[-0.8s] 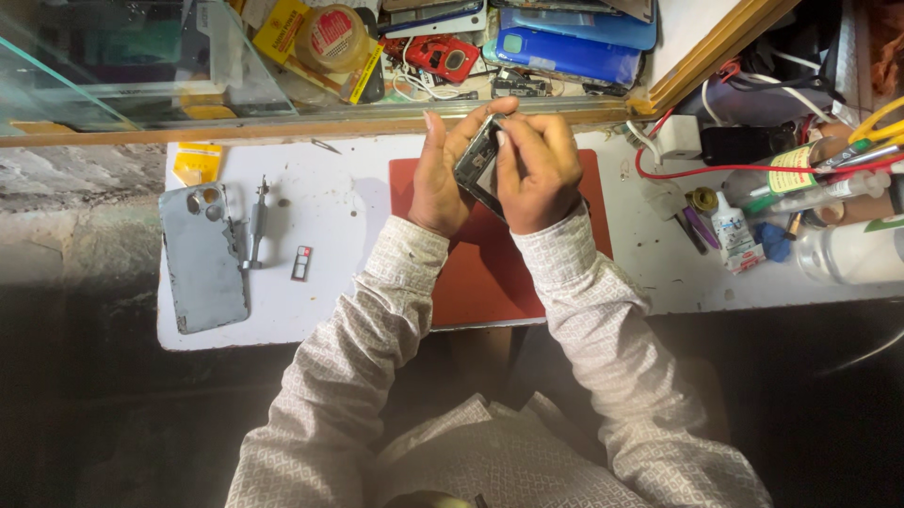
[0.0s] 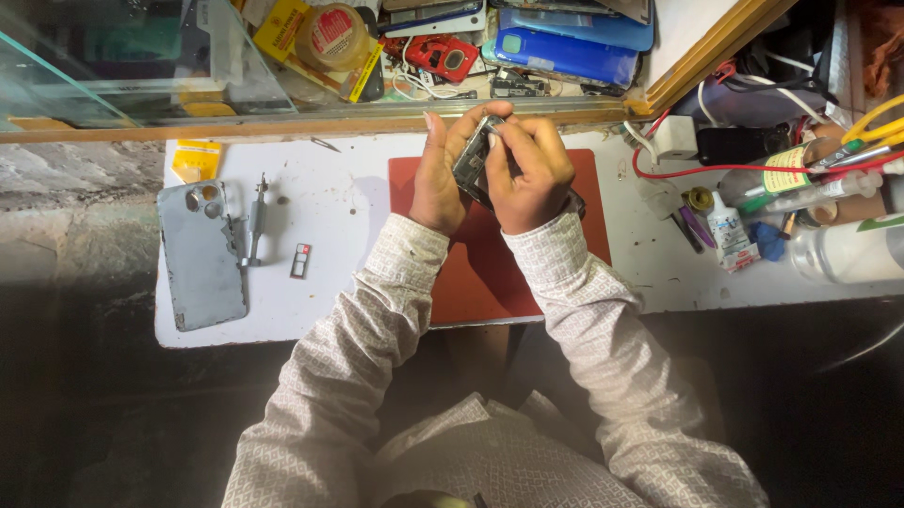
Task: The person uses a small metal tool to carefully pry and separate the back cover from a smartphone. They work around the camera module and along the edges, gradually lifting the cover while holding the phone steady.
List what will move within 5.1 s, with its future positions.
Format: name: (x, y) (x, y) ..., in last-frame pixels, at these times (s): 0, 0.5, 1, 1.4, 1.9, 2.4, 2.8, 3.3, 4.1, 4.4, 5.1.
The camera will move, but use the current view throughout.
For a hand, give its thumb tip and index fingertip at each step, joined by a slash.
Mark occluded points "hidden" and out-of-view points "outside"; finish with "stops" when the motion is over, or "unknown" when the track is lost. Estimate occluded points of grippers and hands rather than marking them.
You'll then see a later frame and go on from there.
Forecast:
opened smartphone with exposed battery: (479, 168) (475, 170) (475, 171) (480, 170) (472, 166) (477, 171) (472, 168) (493, 174) (512, 175) stops
small metal pry tool: (492, 131) (484, 144) (485, 141) (497, 127) hidden hidden hidden hidden (554, 158) (550, 160) hidden
left hand: (421, 113)/(501, 106) (418, 117)/(503, 111) (419, 117)/(503, 110) (423, 118)/(507, 111) (420, 122)/(506, 111) (425, 120)/(507, 111) (425, 119)/(506, 112) (438, 114)/(504, 106) (480, 128)/(479, 116) (470, 124)/(472, 122) (467, 132)/(458, 134)
right hand: (494, 137)/(498, 123) (490, 155)/(488, 141) (491, 150)/(493, 135) (501, 142)/(504, 122) (489, 157)/(488, 144) (496, 150)/(500, 139) (485, 159)/(487, 150) (525, 144)/(524, 135) (557, 163)/(562, 155) (553, 164)/(557, 160) (553, 167)/(558, 162)

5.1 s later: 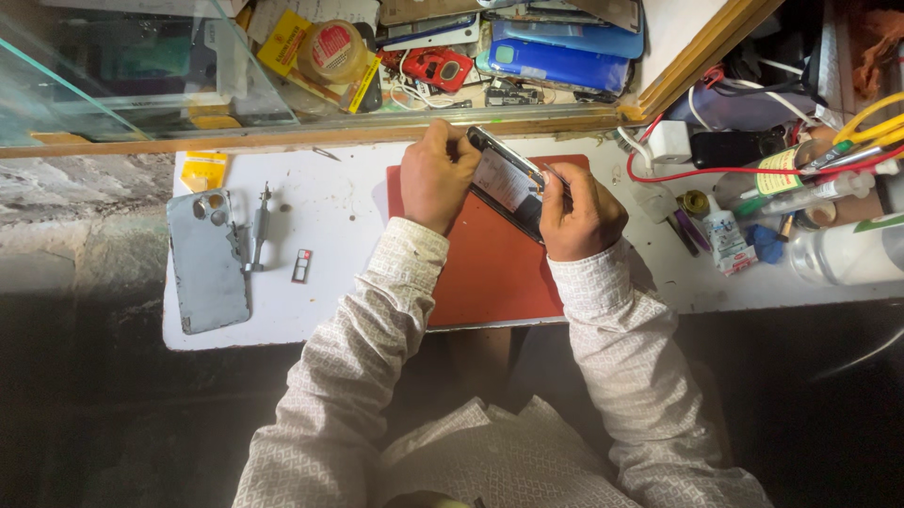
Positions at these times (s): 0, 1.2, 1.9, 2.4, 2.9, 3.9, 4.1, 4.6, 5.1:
opened smartphone with exposed battery: (510, 183) (505, 181) (506, 180) (508, 179) (507, 179) (511, 176) (511, 178) (499, 185) (588, 136)
small metal pry tool: hidden hidden hidden hidden hidden (569, 162) (563, 163) (557, 163) (618, 130)
left hand: (468, 140)/(459, 143) (470, 143)/(453, 142) (459, 140)/(446, 140) (464, 143)/(457, 142) (466, 140)/(456, 145) (469, 130)/(478, 112) (466, 128)/(477, 119) (418, 117)/(486, 102) (486, 200)/(468, 148)
right hand: (553, 173)/(557, 168) (547, 169)/(551, 162) (548, 166)/(553, 161) (554, 166)/(557, 160) (548, 169)/(553, 163) (560, 163)/(565, 162) (559, 166)/(563, 166) (547, 169)/(549, 168) (619, 141)/(603, 158)

